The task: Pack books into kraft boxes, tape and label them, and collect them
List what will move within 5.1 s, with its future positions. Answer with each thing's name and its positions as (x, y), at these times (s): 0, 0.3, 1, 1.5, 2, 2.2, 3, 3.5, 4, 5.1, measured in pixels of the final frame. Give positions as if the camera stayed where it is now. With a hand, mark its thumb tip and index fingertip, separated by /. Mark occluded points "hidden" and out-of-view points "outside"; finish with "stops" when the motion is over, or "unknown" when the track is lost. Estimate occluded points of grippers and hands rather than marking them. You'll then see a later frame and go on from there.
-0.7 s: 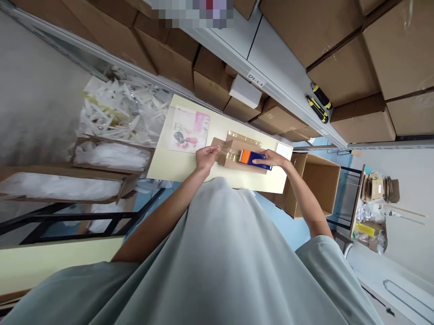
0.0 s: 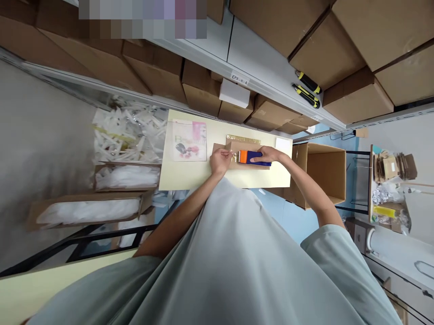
orange and blue tape dispenser: (254, 158) (253, 158) (289, 158) (277, 160) (282, 148) (286, 105) (265, 60) stops
left hand: (233, 153)/(229, 154) (231, 152)/(230, 153) (228, 152)/(226, 152) (229, 150)/(225, 153) (269, 142)/(271, 134) (290, 124)/(299, 108) (224, 143)/(217, 132) (242, 153)/(230, 152) (229, 156)/(229, 152) unknown
right hand: (248, 163)/(259, 161) (248, 164)/(260, 162) (286, 162)/(293, 163) (273, 163)/(274, 163) (285, 151)/(284, 150) (290, 118)/(289, 112) (272, 124)/(274, 111) (259, 156)/(267, 153) (271, 161)/(268, 157) (270, 158)/(270, 151)

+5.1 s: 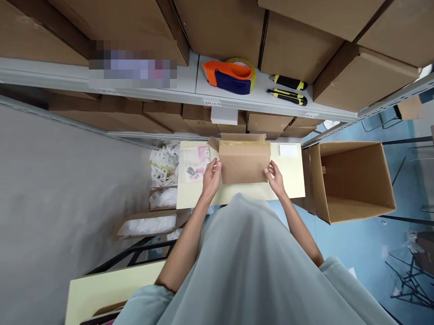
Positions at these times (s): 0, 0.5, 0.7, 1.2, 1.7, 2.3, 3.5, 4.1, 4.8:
small kraft box: (244, 161) (241, 172) (241, 171) (239, 166) (239, 165) (240, 172) (233, 173) (242, 177) (240, 173)
thin pink and white book: (196, 163) (196, 163) (196, 163) (196, 163) (196, 163) (196, 163) hidden (231, 158) (246, 171)
right hand: (265, 169)/(269, 161) (267, 177)/(263, 179) (258, 173)/(254, 171) (251, 161)/(250, 146) (265, 156)/(266, 147) (256, 170)/(257, 165) (208, 180)/(205, 178) (260, 170)/(257, 167) (272, 169)/(268, 168)

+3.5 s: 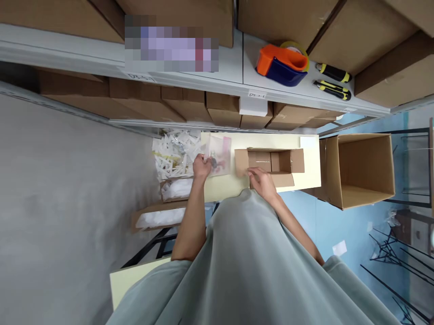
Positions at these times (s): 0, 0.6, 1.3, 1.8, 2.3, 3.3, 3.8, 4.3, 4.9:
small kraft box: (269, 165) (278, 170) (276, 165) (274, 163) (272, 164) (272, 160) (270, 161) (266, 160) (266, 160)
thin pink and white book: hidden (277, 152) (273, 162) (273, 160) (269, 161) hidden hidden hidden hidden
right hand: (250, 173)/(244, 171) (294, 162)/(289, 160) (303, 161)/(297, 160) (303, 164)/(300, 159) (292, 145)/(295, 136) (288, 161)/(285, 156) (287, 161)/(283, 156) (290, 124)/(285, 114) (284, 79)/(282, 61)

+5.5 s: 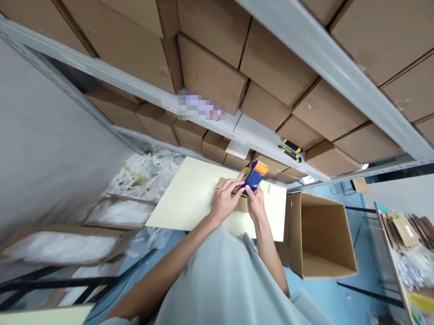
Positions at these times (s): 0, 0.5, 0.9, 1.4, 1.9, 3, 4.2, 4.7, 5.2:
orange and blue tape dispenser: (254, 176) (242, 188) (224, 200) (219, 201) (228, 206) (235, 192) (250, 199) (273, 208) hidden
left hand: (242, 188)/(244, 185) (227, 201)/(231, 196) (204, 188)/(210, 181) (199, 190)/(202, 195) (214, 192)/(216, 196) (209, 190)/(211, 190) (216, 193)/(214, 193) unknown
right hand: (247, 186)/(247, 180) (233, 196)/(229, 191) (215, 214)/(219, 203) (215, 220)/(220, 216) (228, 221)/(232, 219) (231, 193)/(241, 197) (245, 202)/(253, 203) (269, 209)/(275, 211) unknown

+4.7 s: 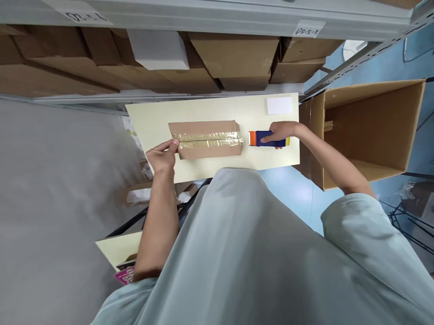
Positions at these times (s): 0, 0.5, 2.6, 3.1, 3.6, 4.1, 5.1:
orange and blue tape dispenser: (268, 138) hidden outside stops
small kraft box: (205, 140) (205, 140) (195, 146) (193, 149) (191, 135) (199, 143) (185, 139)

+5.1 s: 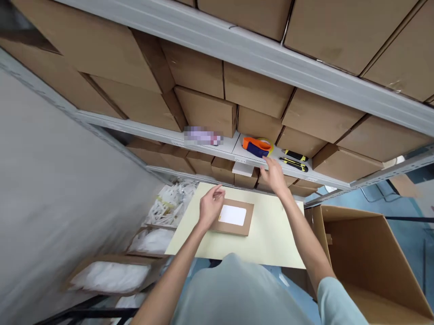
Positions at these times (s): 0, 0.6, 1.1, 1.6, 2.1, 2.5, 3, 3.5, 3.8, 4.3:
orange and blue tape dispenser: (257, 146) (259, 148) (264, 295) outside outside outside (274, 294) (280, 247) (273, 234) (271, 232)
left hand: (222, 194)/(222, 186) (246, 221)/(249, 211) (265, 318)/(262, 306) outside outside outside (259, 313)/(264, 307) (232, 273)/(235, 275) (232, 241)/(234, 242) (231, 231)/(229, 230)
right hand: (261, 168)/(260, 159) (257, 155)/(258, 151) (269, 315)/(261, 295) outside outside outside (287, 300)/(280, 293) (284, 258)/(288, 256) (276, 244)/(278, 240) (271, 242)/(273, 238)

